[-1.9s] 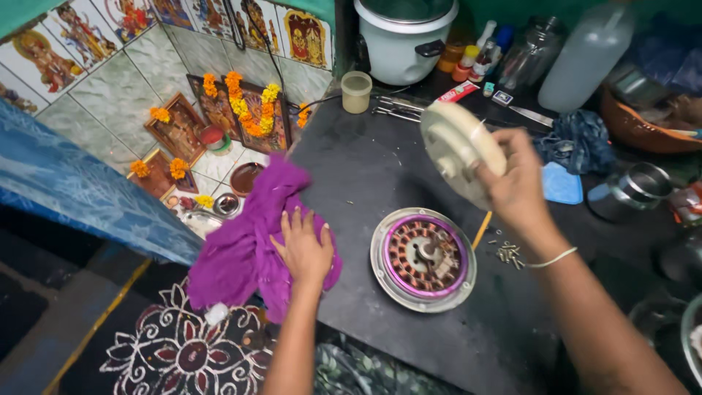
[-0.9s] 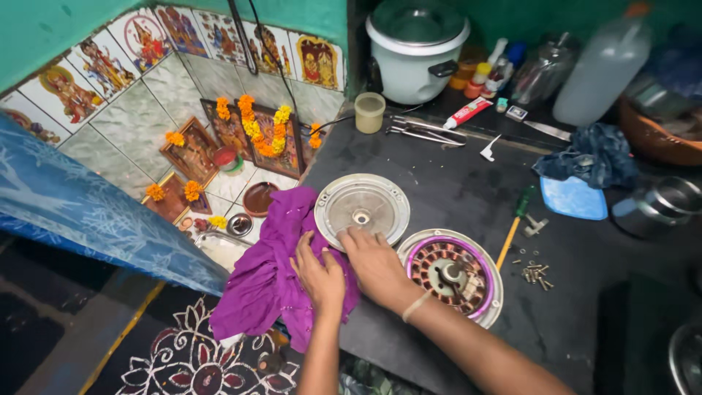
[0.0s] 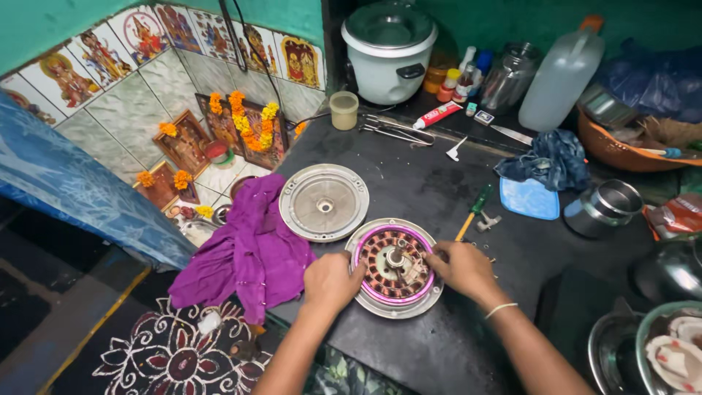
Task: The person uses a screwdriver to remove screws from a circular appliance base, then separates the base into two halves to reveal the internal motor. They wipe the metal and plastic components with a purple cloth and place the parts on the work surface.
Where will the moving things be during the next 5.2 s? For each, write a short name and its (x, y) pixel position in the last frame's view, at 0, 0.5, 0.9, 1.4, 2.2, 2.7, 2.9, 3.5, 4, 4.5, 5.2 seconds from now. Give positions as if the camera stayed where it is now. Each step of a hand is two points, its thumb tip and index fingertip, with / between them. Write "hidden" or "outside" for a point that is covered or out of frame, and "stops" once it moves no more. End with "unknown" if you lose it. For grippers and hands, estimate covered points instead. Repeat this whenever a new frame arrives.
purple ring: (395, 263) (399, 249) (447, 206) (431, 188) (398, 178) stops
motor base with copper coils: (394, 269) (394, 269) (394, 269) (394, 269) (394, 269) (394, 269) (394, 269) (394, 269) (395, 269) (408, 266) (413, 267)
small grey T-shaped part: (488, 222) (488, 222) hidden hidden (484, 221) (493, 230) (496, 233) (507, 244) stops
left hand: (364, 262)/(346, 268) (363, 243)/(351, 250) (433, 185)/(421, 174) (347, 221)/(345, 220) (344, 241)/(343, 238) (350, 243)/(347, 239) (349, 244)/(347, 241) (348, 242)/(345, 240) (350, 244)/(347, 238) (365, 251)/(366, 244) (364, 251)/(365, 245)
right hand: (427, 257)/(434, 253) (435, 245)/(440, 243) (470, 221)/(464, 225) (455, 211)/(458, 222) (508, 207)/(505, 204) (492, 241)/(480, 224) (498, 242)/(491, 237) (463, 251)/(462, 245) (419, 265)/(423, 241) (414, 254)/(418, 246) (450, 246)/(441, 211)

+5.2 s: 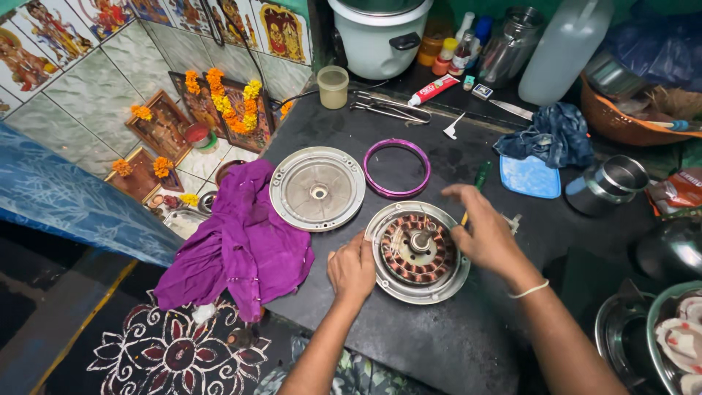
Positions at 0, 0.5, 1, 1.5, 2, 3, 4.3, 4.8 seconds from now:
motor base with copper coils: (418, 252) (420, 251) (430, 224) (434, 216) (433, 204) (422, 192) stops
green-handled yellow screwdriver: (475, 192) (475, 192) (475, 192) (475, 192) (475, 192) (478, 239) (537, 202) (528, 197)
left hand: (366, 238)/(366, 231) (369, 237)/(368, 231) (365, 233)/(364, 229) (363, 240)/(361, 231) (398, 253)/(383, 225) (342, 249)/(338, 236) (410, 261)/(403, 239) (365, 236)/(344, 251)
right hand: (458, 231)/(448, 194) (457, 231)/(457, 227) (475, 213)/(476, 209) (477, 212)/(478, 210) (475, 209)/(473, 208) (462, 219)/(474, 233) (516, 205)/(524, 204) (508, 202)/(514, 204)

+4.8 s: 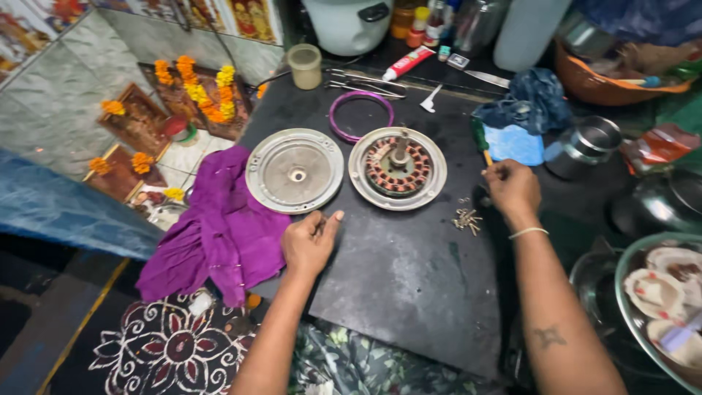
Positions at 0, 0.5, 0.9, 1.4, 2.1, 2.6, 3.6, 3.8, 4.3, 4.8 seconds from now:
round metal cover plate: (295, 171) (295, 171) (295, 171) (295, 171) (295, 171) (295, 171) (295, 175) (300, 190) (300, 189) (303, 197)
purple cloth: (216, 233) (230, 225) (242, 236) (386, 308) (477, 267) (408, 262) (384, 316) (362, 278) (320, 232) (321, 227)
green-handled yellow screwdriver: (488, 160) (492, 155) (498, 184) stops
left hand: (341, 215)/(322, 230) (254, 222)/(208, 195) (235, 224)/(222, 215) (385, 290)/(385, 267) (331, 228)/(323, 200) (290, 226)/(289, 217) (270, 181)/(267, 183) (268, 195)/(261, 184) (257, 204)/(263, 193) (259, 203)/(264, 191)
right hand: (484, 171)/(491, 172) (479, 172)/(486, 172) (464, 172)/(471, 172) (426, 185)/(425, 178) (531, 182)/(500, 161) (348, 267)/(360, 227) (355, 308)/(343, 267) (343, 249)/(346, 216) (279, 221)/(271, 201) (279, 211)/(271, 187)

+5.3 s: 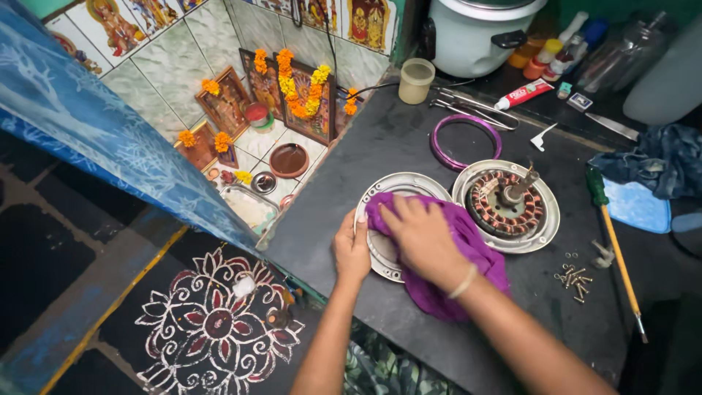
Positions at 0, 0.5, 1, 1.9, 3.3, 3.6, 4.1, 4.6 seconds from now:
purple cloth: (450, 255) (444, 290) (392, 278) (410, 275) (440, 257) (428, 306) (450, 314) (408, 252)
left hand: (362, 218)/(364, 207) (358, 220)/(359, 210) (358, 220)/(362, 208) (345, 221)/(358, 213) (360, 222)/(356, 212) (357, 222)/(356, 213) (345, 218)/(344, 209) (350, 216)/(351, 207)
right hand: (406, 231)/(391, 208) (409, 254)/(421, 249) (383, 230)/(385, 209) (370, 246)/(366, 225) (414, 213)/(413, 194) (415, 256)/(421, 250) (443, 255)/(432, 244) (387, 206)/(406, 176)

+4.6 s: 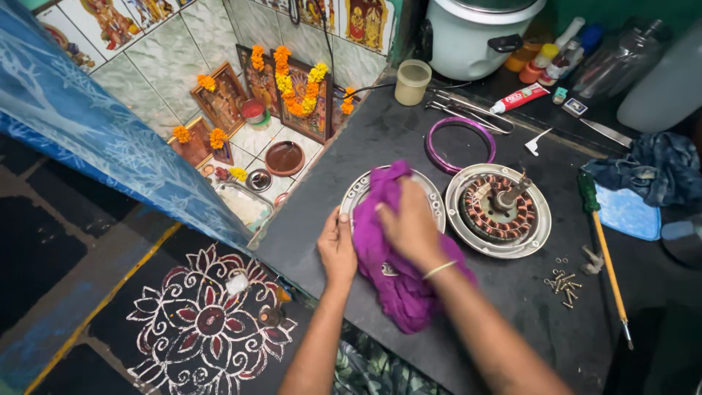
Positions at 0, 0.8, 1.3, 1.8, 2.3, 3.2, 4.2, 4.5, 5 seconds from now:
round metal cover plate: (392, 216) (390, 224) (390, 226) (393, 225) (394, 218) (387, 220) (389, 222) (396, 231) (402, 242)
purple cloth: (400, 252) (441, 255) (448, 271) (430, 297) (405, 319) (423, 272) (392, 304) (403, 318) (416, 334)
left hand: (343, 216)/(344, 207) (345, 219)/(345, 208) (346, 217)/(347, 211) (351, 220)/(349, 208) (349, 221)/(346, 210) (352, 221)/(343, 209) (329, 223)/(342, 212) (340, 222)/(353, 219) (353, 224)/(360, 218)
right hand: (380, 206)/(399, 177) (378, 232)/(377, 201) (415, 237)/(402, 226) (410, 241)/(416, 239) (395, 267)/(384, 250) (391, 222)/(378, 197) (367, 257)/(349, 228) (379, 270)/(361, 254) (382, 283)/(362, 269)

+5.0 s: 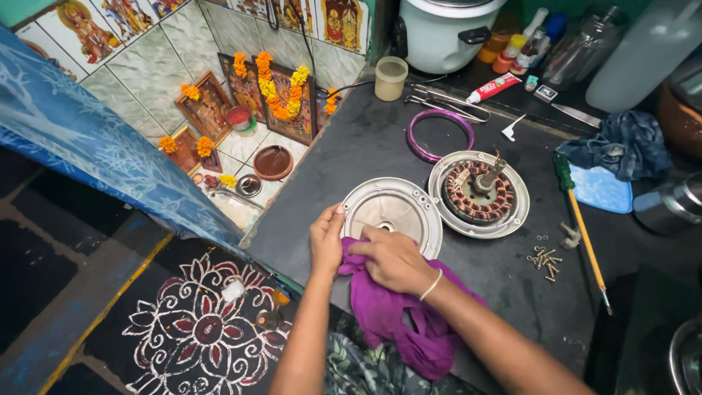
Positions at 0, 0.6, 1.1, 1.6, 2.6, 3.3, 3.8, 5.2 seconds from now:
round metal cover plate: (389, 225) (400, 227) (390, 220) (395, 223) (381, 221) (378, 220) (377, 215) (366, 204)
purple cloth: (406, 307) (397, 270) (402, 265) (396, 279) (441, 283) (437, 313) (453, 309) (421, 314)
left hand: (341, 211)/(347, 205) (347, 212)/(352, 204) (344, 208)/(345, 201) (339, 214)/(345, 205) (337, 210)/(334, 204) (333, 211)/(330, 204) (330, 209)/(328, 202) (321, 211)/(317, 203)
right hand: (371, 262)/(351, 251) (371, 213)/(367, 190) (405, 206)/(410, 188) (363, 233)/(353, 210) (445, 229)/(434, 194) (424, 274)/(429, 236) (449, 254)/(442, 223) (391, 268)/(375, 231)

